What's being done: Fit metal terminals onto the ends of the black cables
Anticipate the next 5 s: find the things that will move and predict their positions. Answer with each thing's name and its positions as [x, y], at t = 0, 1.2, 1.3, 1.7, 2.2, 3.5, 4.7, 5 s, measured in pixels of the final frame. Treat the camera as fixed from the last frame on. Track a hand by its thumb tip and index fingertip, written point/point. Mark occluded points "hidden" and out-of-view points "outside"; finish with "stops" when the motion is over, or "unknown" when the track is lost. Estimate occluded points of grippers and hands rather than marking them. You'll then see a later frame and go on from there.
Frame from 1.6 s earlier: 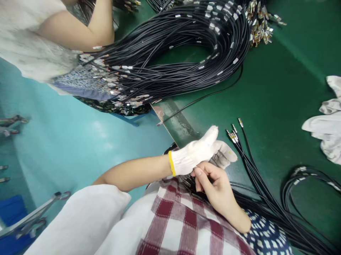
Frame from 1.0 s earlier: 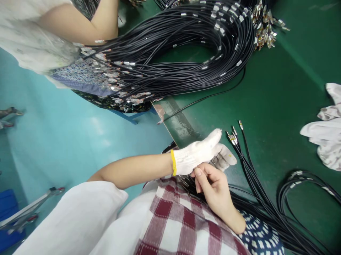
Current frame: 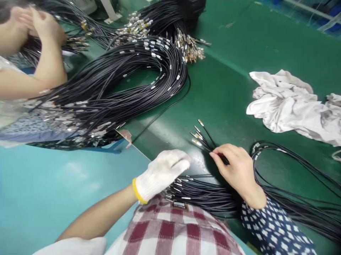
black cable with metal terminal: [209, 150] [193, 170] [192, 171] [185, 193] [188, 207] [189, 208] [194, 193] [193, 192]
left hand: [187, 160]/[189, 167] [188, 166]/[183, 177] [187, 167]/[183, 178] [197, 151]/[205, 167] [203, 153]/[224, 183] [204, 153]/[223, 186] [204, 142]/[223, 166] [208, 143]/[221, 165]
right hand: [212, 152]/[215, 155] [193, 168]/[197, 179] [193, 170]/[195, 180] [187, 195]/[192, 211] [189, 206]/[197, 223] [188, 206]/[200, 223] [194, 197]/[188, 206] [194, 192]/[189, 205]

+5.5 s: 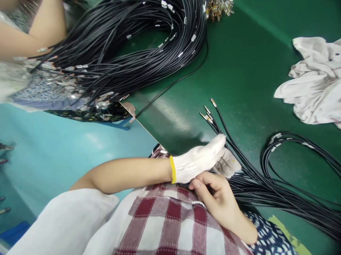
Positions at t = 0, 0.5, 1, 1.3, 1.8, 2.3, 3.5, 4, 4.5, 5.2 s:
black cable with metal terminal: [192, 183] [191, 182] [192, 176] [195, 175] [193, 175] hidden hidden hidden hidden hidden
black cable with metal terminal: hidden hidden hidden hidden hidden [223, 140] [187, 159] [183, 171] [184, 173] [191, 164]
left hand: [223, 133]/[235, 169] [222, 133]/[232, 169] [216, 127]/[231, 159] [213, 128]/[228, 155] [216, 130]/[226, 159] [201, 163]/[201, 164] [187, 152]/[179, 162] [207, 120]/[221, 155] [207, 125]/[226, 161] [205, 117]/[219, 149]
right hand: [193, 179]/[189, 191] [191, 181]/[189, 193] [191, 179]/[187, 190] [195, 177]/[189, 186] [195, 178]/[187, 182] [221, 142]/[227, 142] [185, 159]/[190, 176] [181, 172]/[183, 187] [181, 172]/[183, 187] [193, 165]/[185, 175]

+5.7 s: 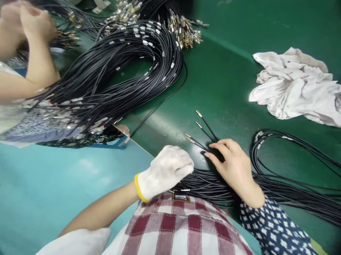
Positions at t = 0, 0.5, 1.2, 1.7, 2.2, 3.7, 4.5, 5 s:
black cable with metal terminal: [206, 150] [205, 161] [188, 160] [186, 162] [189, 161] [186, 167] hidden hidden
left hand: [192, 163]/[191, 171] [182, 147]/[184, 155] [186, 153]/[181, 164] [187, 156]/[180, 166] [187, 157]/[182, 167] [187, 158]/[179, 169] [178, 147]/[180, 156] [173, 149]/[175, 158]
right hand: [205, 155]/[209, 150] [213, 164]/[216, 167] [187, 161]/[189, 173] [185, 162]/[187, 176] [189, 164]/[187, 174] [187, 166]/[187, 179] [186, 178]/[179, 168] [209, 155]/[211, 157]

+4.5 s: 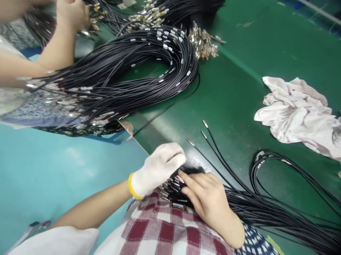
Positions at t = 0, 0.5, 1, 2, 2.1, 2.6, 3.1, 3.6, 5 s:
black cable with metal terminal: [208, 161] [208, 164] [186, 171] [186, 172] [186, 170] [189, 170] [191, 166] [198, 163] hidden
black cable with metal terminal: [221, 161] [221, 161] [221, 161] [221, 161] [221, 161] [221, 161] [221, 161] [221, 161] [200, 167]
left hand: [182, 155]/[182, 164] [176, 156]/[177, 165] [181, 167]/[178, 175] [187, 166]/[180, 176] [187, 165]/[180, 174] [188, 163]/[182, 173] [187, 161]/[181, 172] [186, 164]/[185, 171] [190, 157]/[187, 166]
right hand: [187, 189]/[181, 177] [212, 167]/[213, 170] [186, 171]/[187, 183] [186, 171]/[186, 183] [186, 171]/[187, 183] [191, 171]/[186, 179] [193, 171]/[189, 176] [194, 167]/[194, 171] [199, 167]/[198, 171]

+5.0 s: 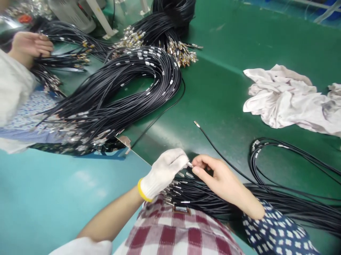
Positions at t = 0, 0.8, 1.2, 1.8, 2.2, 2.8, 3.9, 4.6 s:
black cable with metal terminal: [192, 166] [195, 169] [186, 183] [185, 190] [186, 186] [189, 183] [197, 179] [197, 179]
left hand: [184, 158]/[182, 168] [181, 160]/[180, 170] [178, 178]/[174, 190] [181, 182]/[175, 194] [184, 180]/[180, 193] [186, 179]/[181, 192] [197, 173]/[188, 190] [197, 174]/[185, 187]
right hand: [193, 167]/[193, 170] [199, 170]/[201, 178] [186, 182]/[189, 191] [187, 189]/[190, 203] [189, 187]/[189, 200] [189, 185]/[191, 199] [196, 179]/[196, 192] [197, 180]/[194, 192]

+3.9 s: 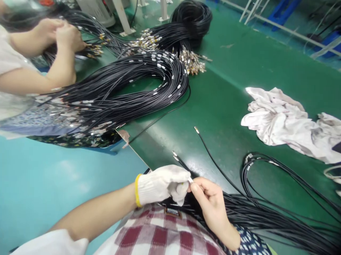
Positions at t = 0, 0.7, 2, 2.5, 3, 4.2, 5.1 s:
black cable with metal terminal: [213, 160] [213, 160] [174, 172] [175, 173] [176, 172] [178, 169] [177, 169]
left hand: [192, 176]/[181, 192] [192, 177]/[178, 189] [165, 162]/[163, 171] [168, 166]/[162, 175] [173, 164]/[164, 175] [179, 162]/[187, 163] [179, 165]/[185, 163]
right hand: [190, 182]/[188, 195] [191, 183]/[186, 195] [174, 173]/[171, 181] [173, 173]/[174, 188] [173, 172]/[174, 186] [176, 167]/[176, 180] [175, 171]/[171, 178]

